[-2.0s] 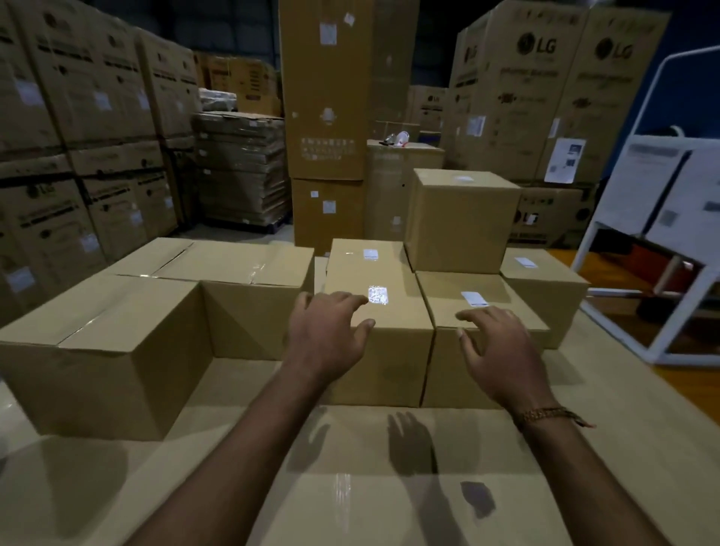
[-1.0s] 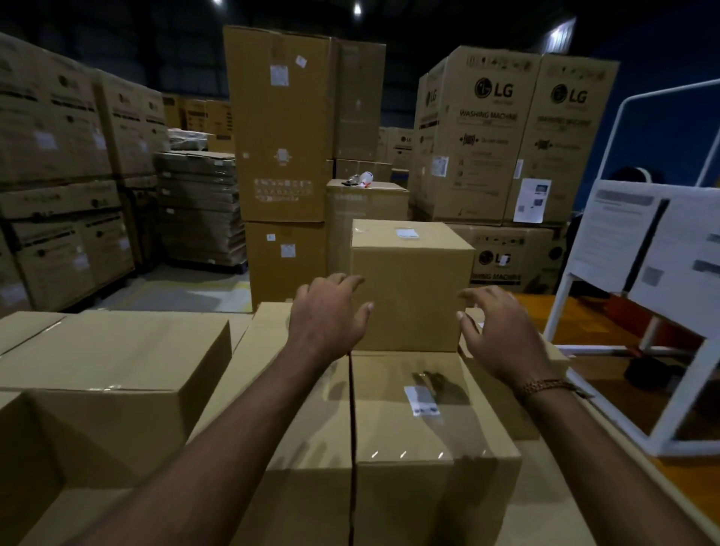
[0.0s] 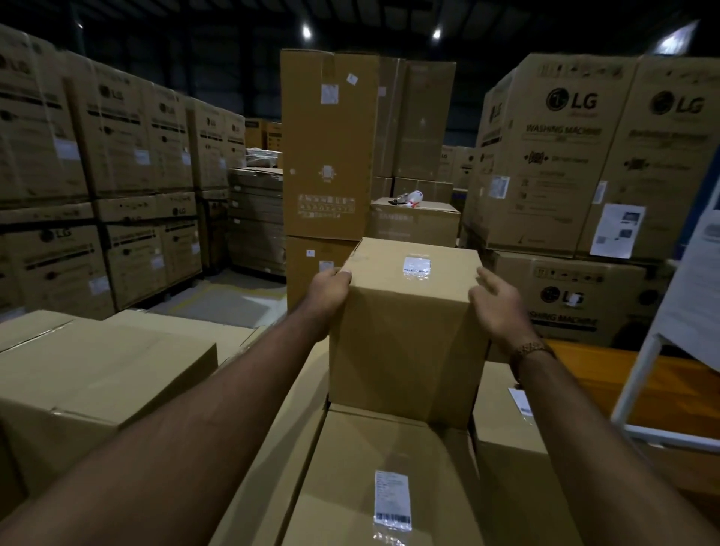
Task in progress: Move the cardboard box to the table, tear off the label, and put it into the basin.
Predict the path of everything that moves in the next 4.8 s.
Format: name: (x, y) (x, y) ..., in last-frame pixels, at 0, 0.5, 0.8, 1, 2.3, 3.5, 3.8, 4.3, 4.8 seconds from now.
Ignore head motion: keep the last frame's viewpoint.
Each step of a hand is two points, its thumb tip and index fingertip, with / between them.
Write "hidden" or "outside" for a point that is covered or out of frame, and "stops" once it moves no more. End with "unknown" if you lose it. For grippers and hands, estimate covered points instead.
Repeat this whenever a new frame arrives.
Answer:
small cardboard box: (407, 329) (362, 299) (240, 321) (71, 365) outside outside stops
white barcode label: (416, 266) (368, 219) (240, 207) (50, 224) outside outside outside outside outside
left hand: (346, 269)/(348, 273) (256, 231)/(264, 227) (47, 220)/(93, 215) outside unknown
right hand: (476, 286)/(485, 267) (454, 255)/(454, 224) (350, 259)/(356, 213) (141, 316)/(185, 238) unknown

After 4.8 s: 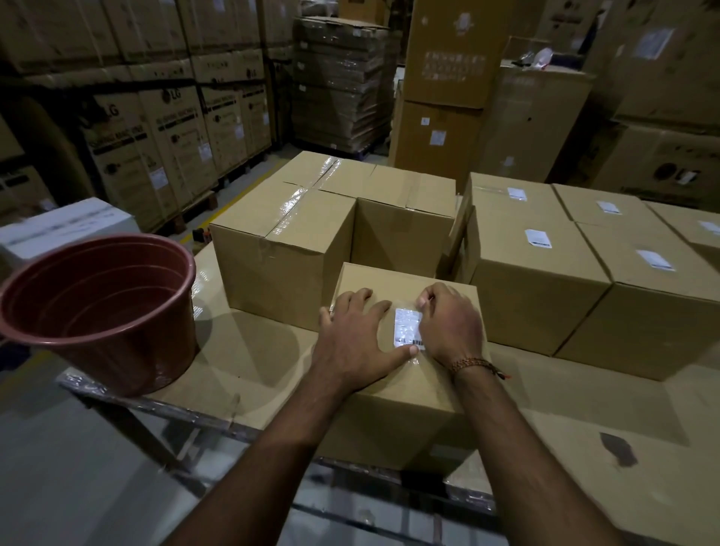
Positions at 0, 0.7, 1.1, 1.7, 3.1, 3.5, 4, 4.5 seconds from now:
white barcode label: (407, 328) (411, 322) (413, 319) (413, 321) (416, 321) (418, 320) (424, 320) (426, 318)
left hand: (417, 342)/(389, 298) (417, 342)/(386, 294) (416, 341)/(384, 294) (414, 348)/(387, 292) (414, 351)/(387, 295) (413, 354)/(386, 297) stops
right hand: (432, 302)/(425, 308) (435, 285)/(431, 293) (411, 326)/(431, 292) (412, 334)/(417, 315) (411, 342)/(412, 319) stops

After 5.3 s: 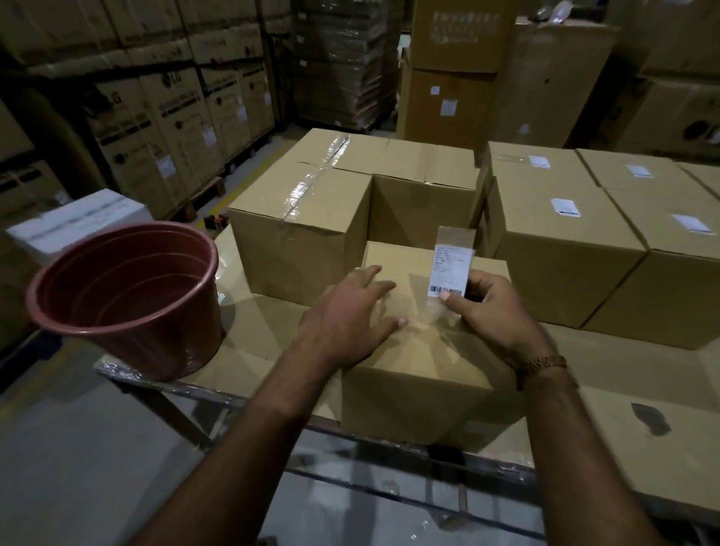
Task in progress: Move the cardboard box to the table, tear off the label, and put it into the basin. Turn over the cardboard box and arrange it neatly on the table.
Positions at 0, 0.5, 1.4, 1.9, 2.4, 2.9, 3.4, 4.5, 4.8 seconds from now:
small cardboard box: (430, 347) (430, 347) (430, 347) (430, 347) (430, 347) (430, 347) (449, 344) (433, 335) (454, 334)
white barcode label: (449, 270) (329, 240) (167, 283) (171, 294) (166, 324) stops
left hand: (404, 317)/(394, 276) (226, 241)/(212, 204) (93, 254)/(86, 229) (88, 254)/(74, 223) (78, 246)/(73, 220) (124, 240)/(122, 208) (245, 270)/(243, 228) (359, 287)/(347, 231) (378, 288)/(360, 230)
right hand: (445, 289)/(442, 272) (316, 254)/(304, 236) (131, 286)/(139, 272) (135, 290)/(153, 276) (145, 266)/(155, 263) (173, 257)/(177, 256) (314, 313)/(375, 287) (462, 295)/(498, 258) (476, 305)/(553, 306)

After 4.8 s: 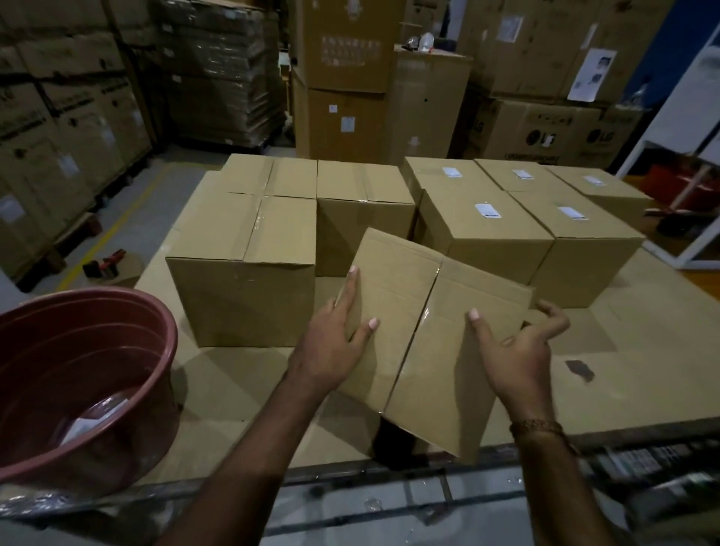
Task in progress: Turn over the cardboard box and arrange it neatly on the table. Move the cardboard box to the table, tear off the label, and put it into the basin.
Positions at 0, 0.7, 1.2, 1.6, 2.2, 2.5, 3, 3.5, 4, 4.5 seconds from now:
small cardboard box: (428, 341) (418, 338) (421, 320) (406, 304) (383, 277) (376, 270) (374, 264) (374, 263) (370, 268) (370, 268)
left hand: (377, 317)/(347, 262) (379, 303)/(345, 278) (394, 299)/(377, 287) (379, 284)/(349, 267) (350, 288)/(320, 241) (338, 275)/(319, 239) (339, 265)/(320, 232) (337, 265)/(320, 239) (367, 239)/(348, 202) (489, 246)/(468, 216)
right hand: (474, 315)/(533, 302) (465, 313)/(478, 287) (461, 289)/(472, 274) (447, 272)/(457, 261) (424, 248)/(432, 242) (415, 241)/(422, 236) (412, 236)/(420, 231) (411, 234)/(419, 230) (449, 227)/(450, 222) (536, 246)/(530, 240)

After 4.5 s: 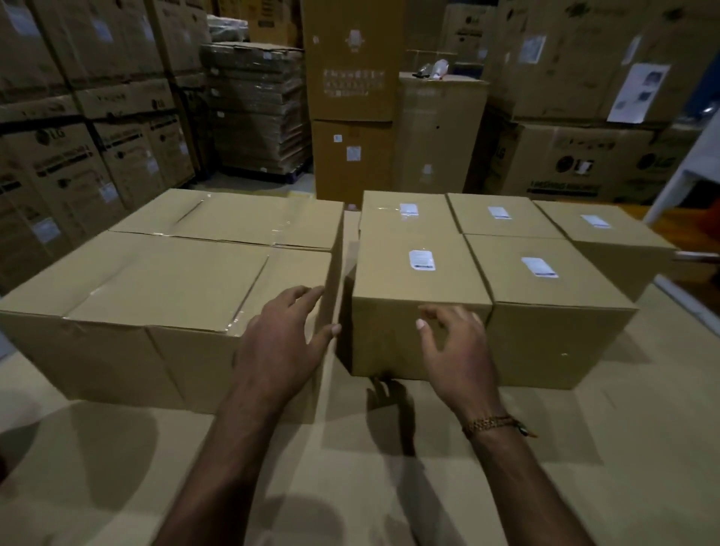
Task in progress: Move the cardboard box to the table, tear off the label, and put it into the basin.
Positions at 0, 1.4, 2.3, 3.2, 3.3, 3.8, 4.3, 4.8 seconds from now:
small cardboard box: (419, 304) (420, 303) (419, 311) (431, 403) (434, 426) (453, 487) (446, 469) (446, 474)
white barcode label: (422, 260) (424, 258) (426, 267) (447, 356) (451, 379) (473, 451) (462, 423) (458, 420)
left hand: (338, 322)/(321, 278) (413, 292)/(393, 273) (392, 313)/(390, 294) (400, 428)/(402, 403) (406, 463)/(403, 434) outside/(394, 524) (413, 460)/(391, 429) (461, 423)/(427, 372)
right hand: (426, 321)/(424, 310) (468, 309)/(471, 276) (481, 324)/(477, 319) (503, 418)/(520, 437) (516, 442)/(535, 462) (553, 522)/(570, 525) (534, 462)/(547, 461) (475, 394)/(480, 383)

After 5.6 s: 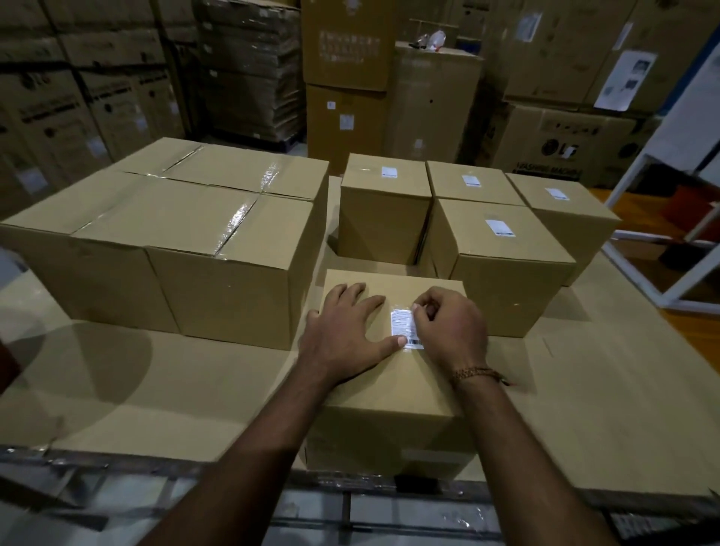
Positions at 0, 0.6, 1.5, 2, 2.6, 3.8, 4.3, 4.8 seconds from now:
white barcode label: (405, 329) (407, 328) (409, 324) (409, 324) (410, 324) (418, 313) (406, 301) (96, 315)
left hand: (406, 334)/(380, 290) (407, 335)/(381, 290) (407, 335)/(381, 291) (409, 339)/(381, 290) (408, 341)/(381, 290) (406, 358)/(386, 292) (360, 345)/(345, 307) (5, 338)/(8, 299)
right hand: (420, 304)/(420, 308) (423, 302)/(423, 310) (413, 313)/(419, 293) (413, 337)/(415, 303) (412, 334)/(409, 315) (421, 320)/(419, 306) (406, 308)/(402, 290) (121, 313)/(106, 303)

